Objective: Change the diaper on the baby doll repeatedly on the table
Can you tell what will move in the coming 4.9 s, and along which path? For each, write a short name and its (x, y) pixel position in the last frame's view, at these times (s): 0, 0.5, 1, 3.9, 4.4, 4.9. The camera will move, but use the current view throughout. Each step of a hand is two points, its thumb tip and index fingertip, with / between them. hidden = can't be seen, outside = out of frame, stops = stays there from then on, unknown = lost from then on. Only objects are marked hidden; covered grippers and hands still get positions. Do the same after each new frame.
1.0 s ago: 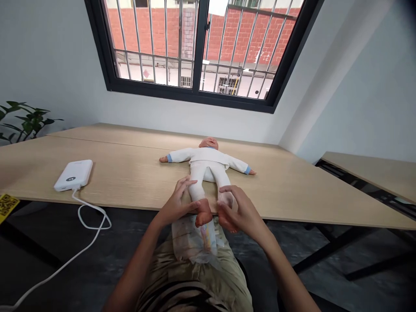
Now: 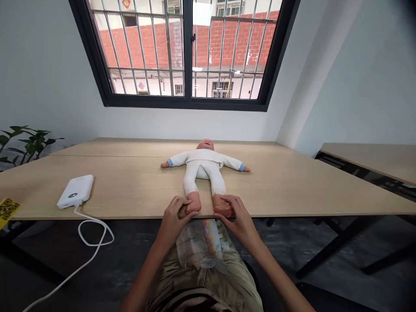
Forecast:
white disposable diaper: (200, 243) (200, 243) (200, 243) (236, 233) (233, 241) (234, 235)
left hand: (196, 211)/(192, 204) (199, 213)/(196, 208) (194, 214)/(197, 206) (183, 203)/(185, 202) (190, 193)/(191, 194) (198, 179)/(208, 184)
right hand: (217, 213)/(220, 199) (215, 213)/(215, 205) (215, 215)/(218, 204) (254, 205)/(253, 199) (228, 198)/(225, 198) (239, 196)/(239, 197)

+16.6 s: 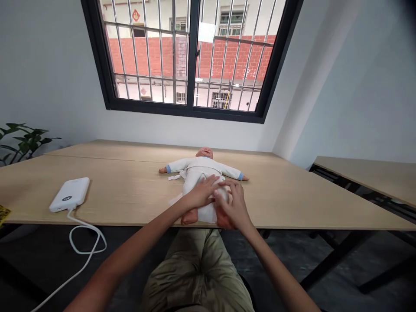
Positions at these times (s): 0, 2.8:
white disposable diaper: (207, 198) (204, 174)
right hand: (217, 193)/(218, 185) (215, 162)/(209, 166)

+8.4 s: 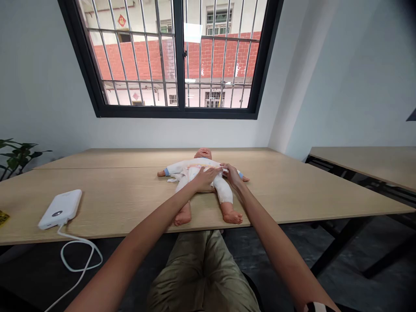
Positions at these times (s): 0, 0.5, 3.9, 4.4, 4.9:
left hand: (216, 189)/(223, 169) (218, 191)/(223, 172) (216, 191)/(210, 172) (178, 175)/(177, 174) (176, 180)/(172, 176)
right hand: (220, 163)/(218, 165) (227, 167)/(225, 169) (218, 166)/(218, 163) (218, 163)/(219, 161) (210, 161)/(209, 163)

